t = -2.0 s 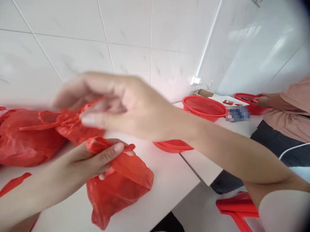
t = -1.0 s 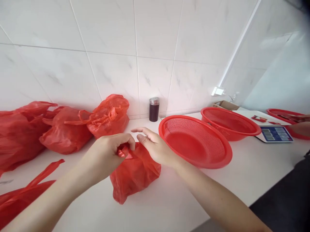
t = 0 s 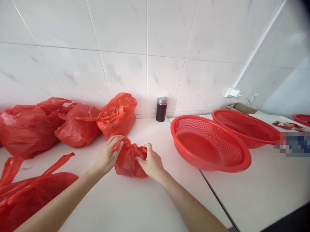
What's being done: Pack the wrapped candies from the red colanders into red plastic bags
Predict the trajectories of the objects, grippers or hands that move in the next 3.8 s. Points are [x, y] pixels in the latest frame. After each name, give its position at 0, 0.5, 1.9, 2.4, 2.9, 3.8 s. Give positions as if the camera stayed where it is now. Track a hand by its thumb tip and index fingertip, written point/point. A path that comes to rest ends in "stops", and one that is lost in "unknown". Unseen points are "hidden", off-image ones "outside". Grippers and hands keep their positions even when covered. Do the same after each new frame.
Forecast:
small red plastic bag of candies: [131, 160] [138, 154] [159, 156] [150, 168] [51, 224] outside
left hand: [123, 142]/[127, 140] [130, 142]/[134, 143] unknown
right hand: [138, 158]/[143, 151] [154, 149]/[154, 146] [162, 152]/[166, 156] [165, 152]/[167, 150] [154, 158]/[157, 152] [109, 195]/[114, 192]

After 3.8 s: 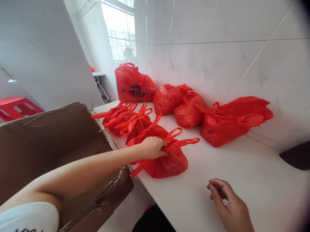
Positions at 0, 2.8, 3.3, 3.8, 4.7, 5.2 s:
small red plastic bag of candies: [167, 160] [92, 143] [91, 141] stops
small knotted red plastic bag: [150, 135] [150, 135] [150, 135] [150, 135] [132, 104] [79, 155]
left hand: [168, 154]/[163, 152] [94, 140]/[93, 138] unknown

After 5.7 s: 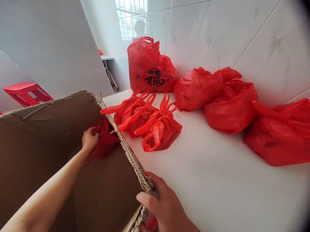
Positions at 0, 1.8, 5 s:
small knotted red plastic bag: [162, 131] [101, 145] hidden
left hand: [102, 129]/[99, 127] [98, 120]/[95, 118] unknown

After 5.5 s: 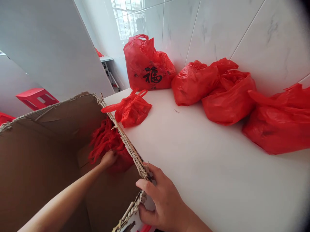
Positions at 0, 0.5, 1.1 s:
small knotted red plastic bag: [134, 111] [134, 111] [130, 104]

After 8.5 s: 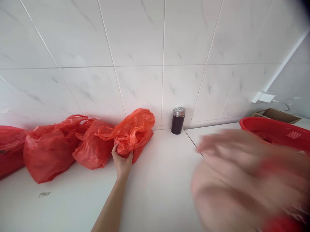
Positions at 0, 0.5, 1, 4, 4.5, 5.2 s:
empty red plastic bag: hidden [163, 130] [169, 169] outside outside outside
red plastic colander: [283, 193] [283, 193] [283, 193] [185, 139] [169, 135] [250, 155]
bunch of wrapped candies: [292, 204] [292, 204] [292, 204] [191, 158] [183, 158] [173, 180]
left hand: [133, 150]/[117, 144] [131, 146]/[111, 138] [157, 163]/[150, 149] outside outside outside
right hand: [173, 162]/[182, 139] [168, 141]/[165, 140] [184, 189]/[174, 188] [221, 176]/[219, 167] [215, 175]/[221, 154] [271, 198]/[262, 189]

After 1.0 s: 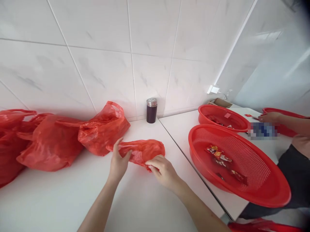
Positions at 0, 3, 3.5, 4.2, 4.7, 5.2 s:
empty red plastic bag: [141, 152] [162, 212] [152, 208] [148, 211] [149, 220] [132, 191]
red plastic colander: [237, 164] [156, 125] [141, 123] [199, 131] [190, 130] [190, 130]
bunch of wrapped candies: [224, 161] [159, 140] [152, 140] [143, 159] stops
left hand: [130, 150]/[123, 138] [128, 219]/[134, 219] [130, 205]/[135, 208] [130, 203]/[136, 206] [129, 218]/[133, 217] [122, 195]/[129, 182]
right hand: [153, 165]/[146, 166] [180, 148]/[180, 143] [176, 149]/[181, 133] [207, 155]/[204, 152] [174, 168]/[181, 151] [159, 157]/[157, 154]

